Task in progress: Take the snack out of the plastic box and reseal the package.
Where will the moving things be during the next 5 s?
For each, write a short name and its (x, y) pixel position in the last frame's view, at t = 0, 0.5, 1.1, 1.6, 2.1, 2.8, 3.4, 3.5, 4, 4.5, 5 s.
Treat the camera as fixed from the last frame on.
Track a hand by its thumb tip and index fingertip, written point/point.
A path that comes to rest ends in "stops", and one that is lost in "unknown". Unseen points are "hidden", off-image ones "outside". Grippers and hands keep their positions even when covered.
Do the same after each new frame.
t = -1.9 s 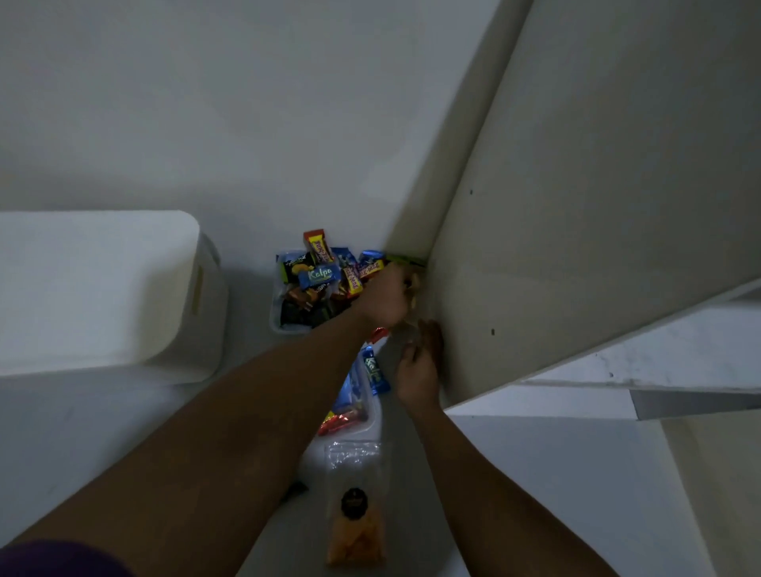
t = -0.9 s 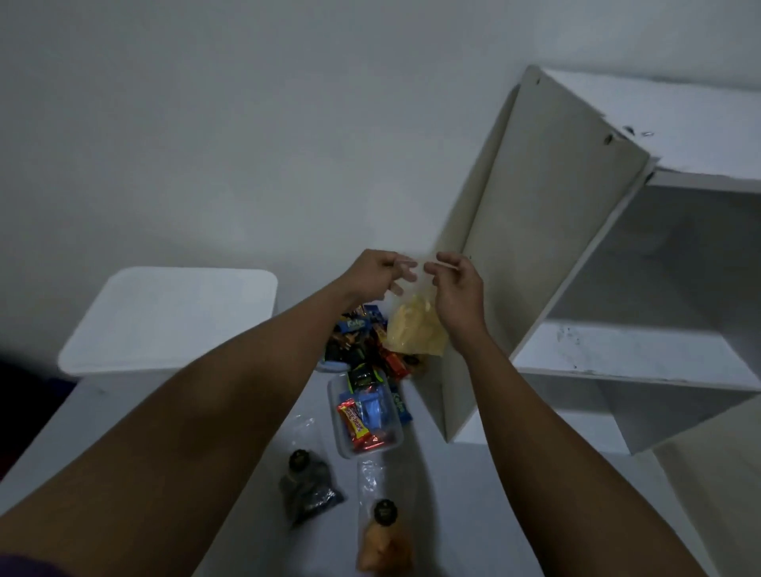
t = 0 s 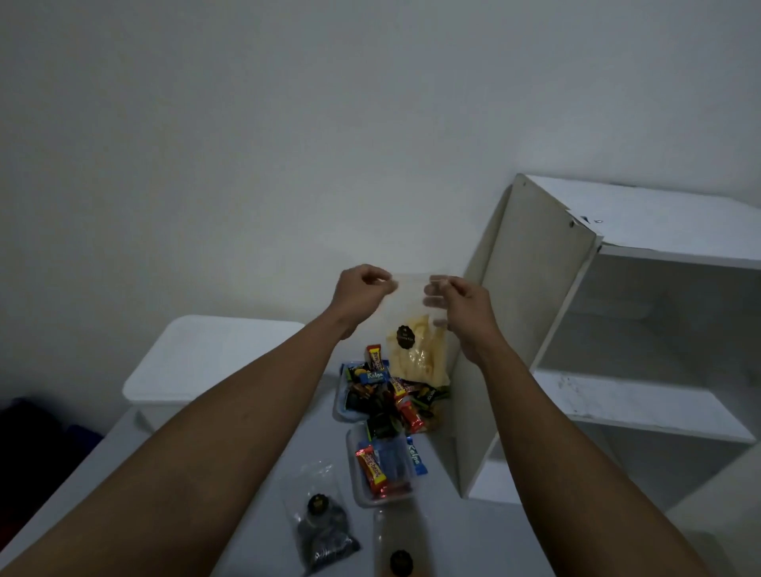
clear bag of pale yellow snack sticks: (415, 337) (395, 332) (388, 333) (386, 333) (385, 333) (386, 337) (384, 343) (391, 342) (392, 344) (354, 325) (388, 337)
left hand: (395, 284)/(391, 278) (387, 267)/(391, 271) (398, 272)/(403, 276) (396, 270)/(398, 277) (391, 276)/(394, 279) (402, 290)/(397, 282) (406, 291)/(410, 274) (407, 292)/(411, 275) (406, 289)/(406, 277) (366, 289)/(364, 276) (370, 286)/(365, 276)
right hand: (445, 280)/(430, 280) (440, 277)/(439, 273) (412, 275)/(412, 282) (411, 277)/(414, 286) (413, 282)/(416, 292) (410, 286)/(410, 293) (410, 290)/(411, 297) (410, 288)/(410, 294) (421, 290)/(420, 297) (423, 280)/(428, 277) (418, 280)/(417, 286)

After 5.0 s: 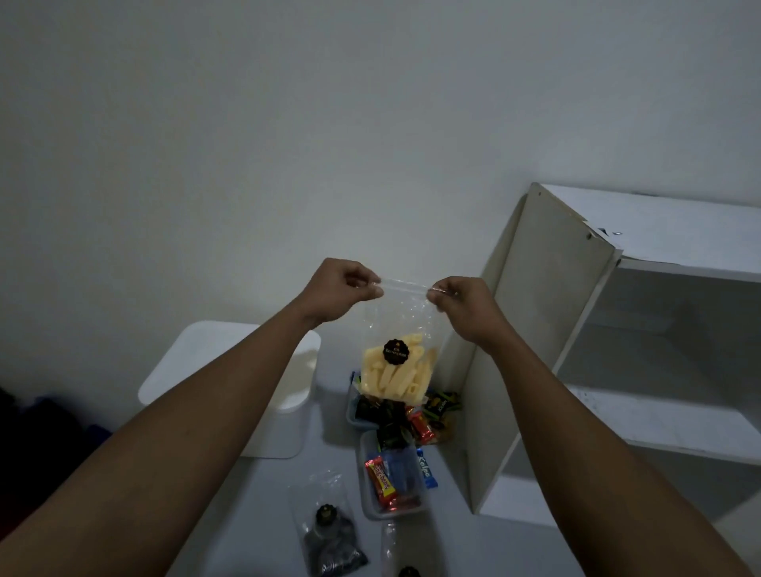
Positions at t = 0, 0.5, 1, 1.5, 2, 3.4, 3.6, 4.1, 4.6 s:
clear bag of pale yellow snack sticks: (398, 349) (393, 343) (386, 342) (389, 363) (373, 472) (341, 530) stops
clear bag of small golden crackers: hidden hidden hidden hidden hidden (441, 420) (444, 422) (441, 391) (429, 360)
left hand: (381, 296)/(377, 286) (398, 280)/(399, 257) (399, 287)/(402, 266) (386, 301)/(385, 280) (354, 433)/(344, 444) (438, 422)/(430, 415) (431, 430)/(428, 425) (446, 403)/(448, 386) (423, 316)/(425, 321)
right hand: (430, 291)/(428, 296) (406, 282)/(406, 288) (403, 288)/(404, 296) (438, 317)/(441, 331) (383, 471)/(393, 460) (446, 440)/(449, 442) (450, 435)/(458, 435) (451, 375)/(450, 375) (465, 333)/(468, 329)

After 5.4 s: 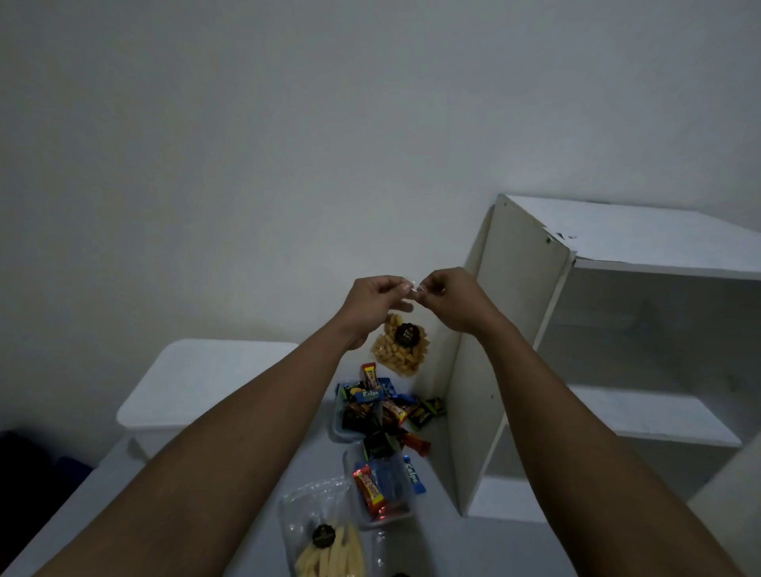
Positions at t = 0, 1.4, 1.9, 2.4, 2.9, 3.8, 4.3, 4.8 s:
clear bag of small golden crackers: (403, 337) (385, 333) (390, 337) (390, 334) (391, 328) (380, 342) (391, 354) (423, 487)
left hand: (407, 286)/(415, 290) (403, 289)/(393, 264) (405, 295)/(397, 272) (399, 291)/(392, 270) (389, 284)/(382, 268) (379, 290)/(382, 294) (373, 304)/(377, 310) (417, 487)/(412, 470)
right hand: (412, 290)/(420, 296) (413, 286)/(414, 297) (413, 291)/(413, 300) (410, 285)/(409, 293) (412, 285)/(412, 291) (400, 302)/(404, 314) (410, 347)/(416, 341) (439, 485)/(450, 489)

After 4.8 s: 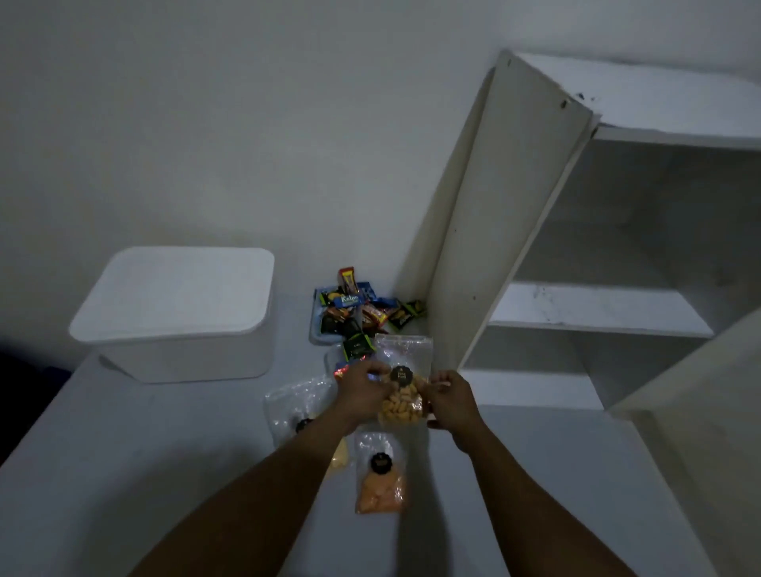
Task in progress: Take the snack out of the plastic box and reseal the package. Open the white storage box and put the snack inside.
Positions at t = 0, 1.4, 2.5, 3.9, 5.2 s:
clear bag of small golden crackers: (402, 384) (423, 447) stops
white storage box lid: (178, 293) (178, 293) (199, 263) (95, 282) (156, 441)
left hand: (395, 385)/(390, 370) (281, 327)/(260, 304) (246, 291)/(245, 279) (70, 333)/(2, 334) (213, 442)/(196, 433)
right hand: (417, 383)/(428, 386) (307, 355)/(316, 334) (241, 340)/(271, 307) (169, 307)/(192, 257) (268, 413)/(268, 400)

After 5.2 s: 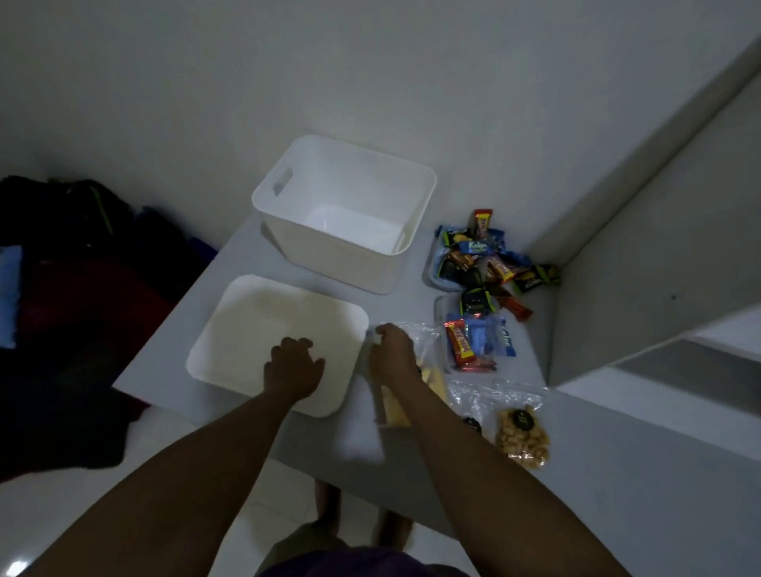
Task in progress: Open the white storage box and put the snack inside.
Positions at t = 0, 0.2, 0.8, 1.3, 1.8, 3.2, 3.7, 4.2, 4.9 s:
clear bag of pale yellow snack sticks: (410, 383) (412, 380) (407, 363) (377, 351) (395, 233) (392, 220) stops
clear bag of small golden crackers: (522, 428) (522, 428) (522, 428) (522, 428) (522, 428) (522, 428) (522, 428) (516, 440) (504, 451)
clear bag of orange chips: (472, 422) (472, 422) (466, 437) (466, 417) (454, 235) (406, 225) (407, 232) stops
clear bag of dark snacks: hidden hidden (412, 381) (412, 381) (412, 381) (412, 381) (412, 381) (418, 385) (391, 397)
left hand: (324, 357)/(310, 343) (408, 360)/(386, 346) (431, 377)/(400, 363) (394, 350)/(372, 335) (378, 196)/(380, 205) (380, 155)/(396, 201) (416, 183)/(405, 194) (450, 375)/(423, 347) (398, 415)/(388, 410)
right hand: (379, 349)/(379, 334) (457, 352)/(457, 345) (495, 423)/(507, 410) (481, 396)/(480, 403) (490, 209)/(497, 193) (413, 182)/(406, 187) (462, 202)/(456, 207) (518, 395)/(532, 396) (506, 447)/(553, 424)

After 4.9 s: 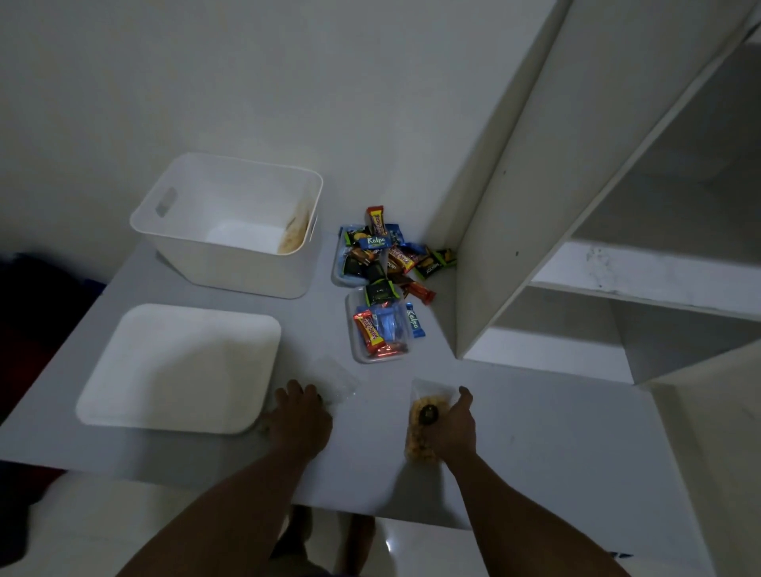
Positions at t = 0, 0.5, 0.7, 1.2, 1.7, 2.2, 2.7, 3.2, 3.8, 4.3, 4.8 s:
clear bag of small golden crackers: (426, 424) (411, 320) (380, 283) (305, 176) (269, 182) (274, 243) (284, 251) (297, 245) stops
clear bag of dark snacks: (315, 399) (307, 346) (314, 316) (263, 202) (247, 196) (257, 236) (268, 248) (279, 253) stops
left hand: (318, 412)/(308, 410) (285, 329)/(294, 336) (282, 279)/(298, 288) (225, 155)/(236, 163) (230, 163)/(234, 171) (251, 209)/(250, 218) (269, 225)/(271, 235) (282, 229)/(282, 241) (286, 206)/(288, 216) (375, 197)/(371, 195) (371, 300)/(353, 303)
right hand: (420, 417)/(460, 387) (398, 326)/(433, 293) (370, 273)/(392, 252) (318, 161)/(352, 117) (274, 156)/(277, 155) (271, 219)/(272, 216) (285, 245)/(291, 233) (300, 228)/(302, 217) (319, 207)/(313, 202) (406, 240)/(402, 243) (401, 320)/(411, 321)

